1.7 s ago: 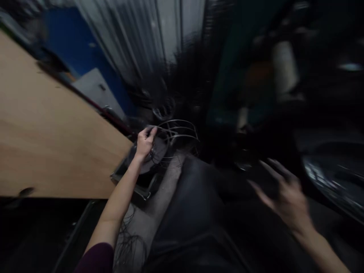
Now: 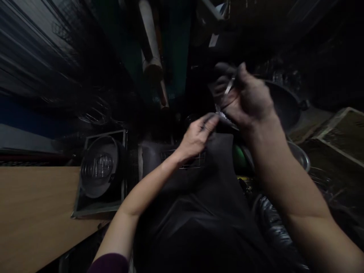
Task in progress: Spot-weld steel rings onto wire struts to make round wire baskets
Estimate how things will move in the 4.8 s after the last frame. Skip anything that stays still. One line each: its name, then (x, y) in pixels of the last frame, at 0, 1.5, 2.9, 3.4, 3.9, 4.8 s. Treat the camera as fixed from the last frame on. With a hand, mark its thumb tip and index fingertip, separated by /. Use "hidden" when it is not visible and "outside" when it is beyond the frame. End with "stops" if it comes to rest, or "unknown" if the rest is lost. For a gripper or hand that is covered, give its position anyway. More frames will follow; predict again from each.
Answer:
round wire basket: (188, 158) (158, 121) (165, 119) (168, 120) (168, 120) (169, 123)
U-shaped wire strut: (229, 89) (165, 105) (166, 108) (170, 113) (170, 113) hidden
U-shaped wire strut: hidden hidden hidden hidden (262, 98) (188, 80)
left hand: (220, 114)/(226, 117) (163, 126)/(143, 105) unknown
right hand: (239, 73)/(214, 93) (156, 92)/(161, 95) (163, 85)/(162, 88) unknown

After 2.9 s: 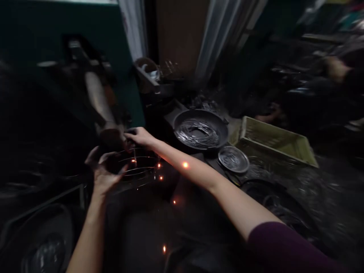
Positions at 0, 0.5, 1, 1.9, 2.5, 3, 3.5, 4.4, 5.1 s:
round wire basket: (136, 165) (139, 165) (139, 165) (141, 165) (135, 166) (133, 167) (133, 168) (151, 185) (174, 211)
U-shaped wire strut: hidden hidden (206, 129) (149, 126) (133, 146) hidden hidden (145, 148) hidden

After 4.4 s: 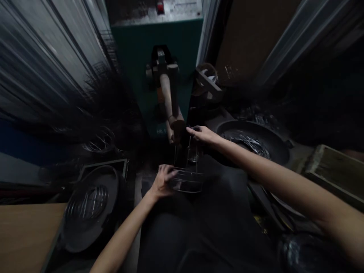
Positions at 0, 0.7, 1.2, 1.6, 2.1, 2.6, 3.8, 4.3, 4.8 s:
round wire basket: (185, 179) (204, 213) (200, 208) (194, 209) (192, 205) (190, 205) (195, 196) (181, 165) (179, 156)
left hand: (179, 183)/(180, 173) (208, 169)/(210, 169) (193, 171)/(194, 173) (189, 168)/(189, 172) (189, 162)/(193, 163) (183, 159)/(187, 157) (182, 200)/(185, 182) (173, 168)/(171, 151) (169, 158)/(161, 145)
right hand: (184, 130)/(190, 135) (188, 155)/(183, 153) (197, 158)/(185, 151) (192, 205)/(189, 206) (201, 224)/(200, 230) (203, 239)/(191, 231) (188, 173)/(192, 172) (179, 141)/(183, 140) (174, 133)/(181, 133)

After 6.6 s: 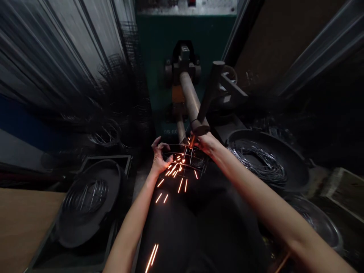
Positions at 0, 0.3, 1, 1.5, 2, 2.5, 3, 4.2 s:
round wire basket: (185, 159) (183, 159) (211, 186) outside (217, 266) (214, 265) (213, 259) (213, 260)
left hand: (172, 155)/(160, 138) (173, 154)/(161, 136) (210, 178)/(214, 183) (197, 185)/(193, 191) (184, 186)/(187, 179) (184, 182)/(189, 173) stops
right hand: (186, 132)/(193, 132) (189, 124)/(196, 127) (204, 200)/(197, 200) (262, 215)/(244, 209) (226, 191)/(219, 186) (220, 184)/(209, 173) (216, 184)/(206, 174) (213, 181)/(203, 172)

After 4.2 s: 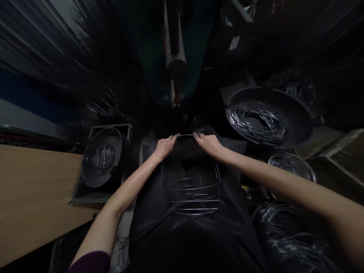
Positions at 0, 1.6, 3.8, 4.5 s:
round wire basket: (192, 193) (190, 176) (178, 145) (160, 130)
left hand: (172, 142)/(179, 134) (164, 109)/(163, 111) (156, 134)/(157, 139) (138, 126)/(141, 127)
right hand: (201, 139)/(193, 133) (190, 107)/(185, 103) unknown

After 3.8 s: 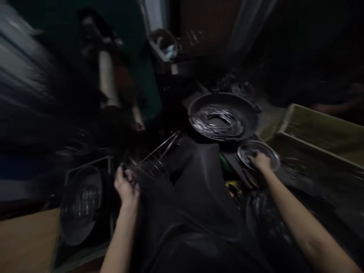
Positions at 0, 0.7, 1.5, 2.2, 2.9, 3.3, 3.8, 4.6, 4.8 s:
round wire basket: (148, 168) (127, 159) (119, 157) (114, 160) (114, 158) (116, 170) (140, 172) (128, 161) (122, 164)
short wire piece: hidden (153, 146) (134, 139) (132, 136) (134, 133) hidden hidden hidden hidden
left hand: (121, 166)/(124, 170) (101, 164)/(108, 162) (99, 157)/(107, 159) (95, 155)/(102, 159) (91, 154)/(97, 160) (117, 176)/(117, 173) (117, 171)/(126, 172) (105, 165)/(116, 165) (100, 166)/(111, 166)

